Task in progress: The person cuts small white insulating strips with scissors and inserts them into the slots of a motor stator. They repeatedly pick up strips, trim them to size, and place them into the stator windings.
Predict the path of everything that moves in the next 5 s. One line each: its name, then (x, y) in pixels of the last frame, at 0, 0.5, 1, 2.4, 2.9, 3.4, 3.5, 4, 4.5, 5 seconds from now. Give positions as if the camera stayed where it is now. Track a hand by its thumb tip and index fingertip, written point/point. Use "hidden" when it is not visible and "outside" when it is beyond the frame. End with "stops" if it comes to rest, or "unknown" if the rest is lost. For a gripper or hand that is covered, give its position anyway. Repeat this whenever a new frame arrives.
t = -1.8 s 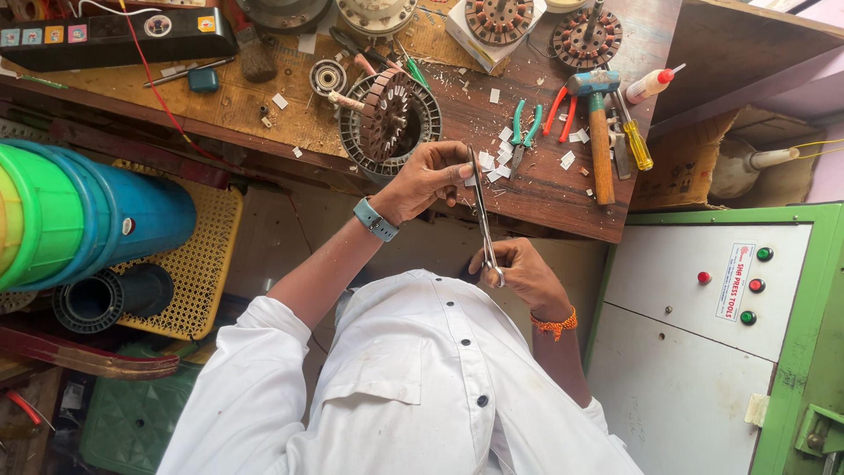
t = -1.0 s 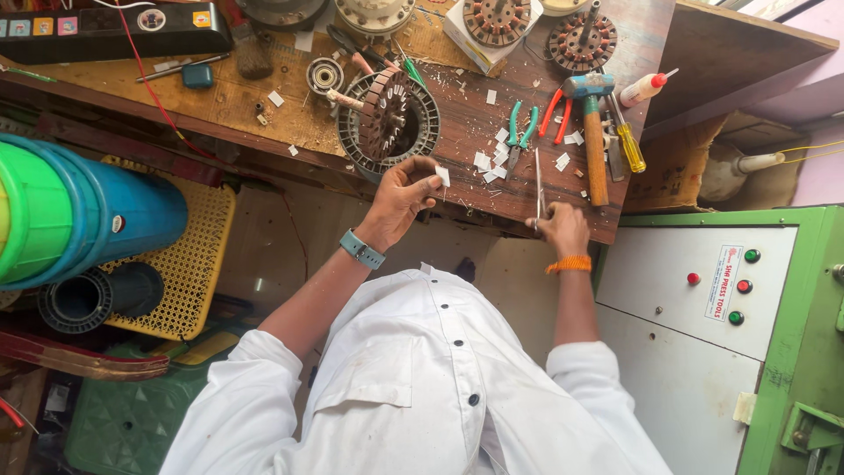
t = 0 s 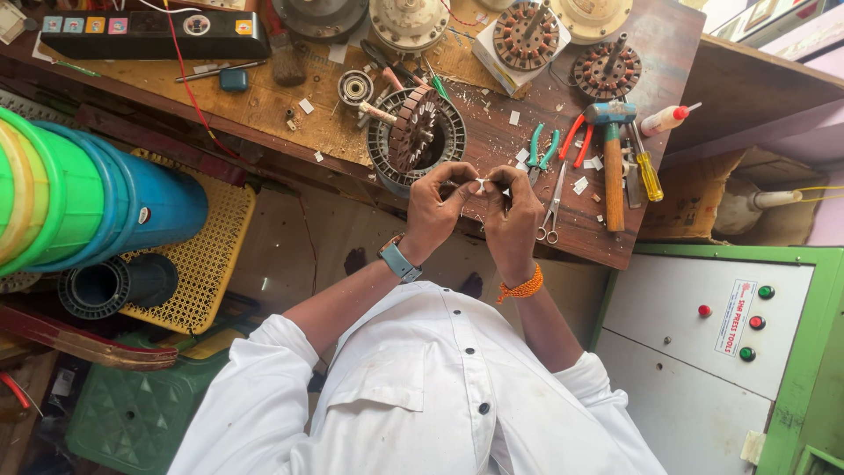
small white insulating strip: (480, 185) (478, 200) (470, 200) hidden hidden hidden hidden hidden hidden hidden
small white insulating strip: hidden hidden hidden hidden hidden hidden hidden (580, 183) (526, 219) (540, 210)
left hand: (477, 184)/(476, 175) (482, 214)/(467, 205) (468, 194)/(450, 199) (413, 154)/(402, 110) (415, 136)/(399, 114) (415, 125)/(400, 115) (416, 126)/(402, 117) (416, 124)/(398, 105) (490, 210)/(488, 200) (528, 208)/(540, 196)
right hand: (489, 183)/(493, 176) (487, 201)/(485, 192) (467, 201)/(472, 195) (426, 124)/(428, 117) (497, 174)/(503, 161) (491, 163)/(491, 156) (503, 164)/(503, 152) (548, 183)/(549, 174) (532, 220)/(531, 215) (550, 223)/(540, 230)

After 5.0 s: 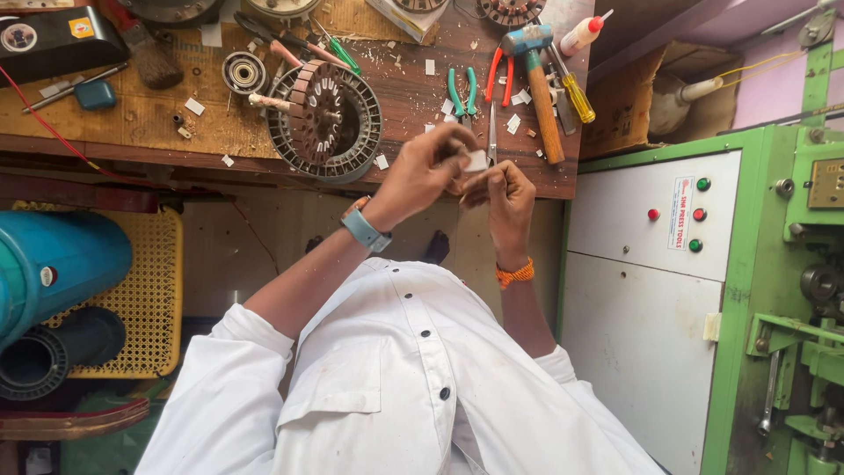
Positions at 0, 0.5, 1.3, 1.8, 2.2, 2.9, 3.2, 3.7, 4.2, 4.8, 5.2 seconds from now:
steel scissors: (492, 142) (488, 165) (433, 191) (426, 195) (434, 206) (489, 146) stops
small white insulating strip: (476, 161) (418, 163) (419, 146) (409, 154) (413, 170) (399, 168) (406, 162) (407, 145) (408, 176) (341, 123) hidden
slotted stator with white liners: (316, 113) (316, 113) (316, 113) (316, 113) (316, 113) (316, 113) (316, 113) (316, 113) (316, 113) (312, 104) (321, 97)
left hand: (464, 162)/(473, 146) (419, 157)/(413, 149) (418, 137)/(430, 126) (404, 144)/(412, 144) (409, 166)/(416, 161) (394, 170)/(394, 166) (401, 161)/(398, 157) (406, 156)/(403, 140) (408, 178)/(392, 178) (327, 141)/(292, 108) (328, 122)/(306, 82)
right hand: (490, 171)/(483, 180) (486, 189)/(508, 169) (453, 258)/(407, 239) (427, 266)/(417, 249) (446, 278)/(438, 263) (488, 170)/(495, 160) (422, 161)/(420, 148) (415, 148)/(418, 141) (414, 181)/(415, 168) (347, 130)/(353, 126) (333, 97)/(335, 89)

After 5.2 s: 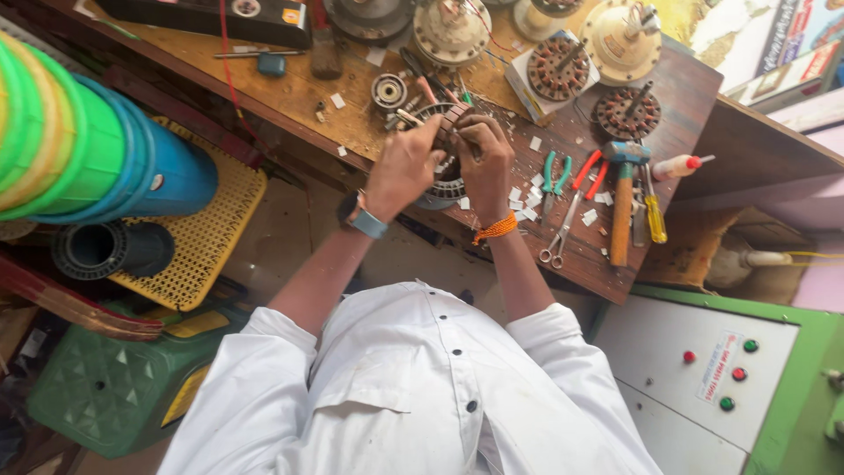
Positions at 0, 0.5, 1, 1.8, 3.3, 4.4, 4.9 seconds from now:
steel scissors: (563, 230) (563, 230) (563, 230) (563, 230) (548, 262) (491, 238) (490, 258)
small white insulating strip: hidden hidden hidden (524, 229) hidden (484, 195) (482, 221)
left hand: (441, 155)/(439, 118) (440, 156)/(439, 114) (447, 146)/(440, 124) (438, 162)/(436, 143) (493, 225)/(504, 225) (486, 193)/(491, 190) (481, 215)/(486, 211)
right hand: (455, 138)/(459, 133) (458, 139)/(463, 133) (497, 200)/(505, 183) (526, 231)/(527, 213) (538, 284)/(568, 264) (480, 302)/(460, 284) (484, 322)/(476, 310)

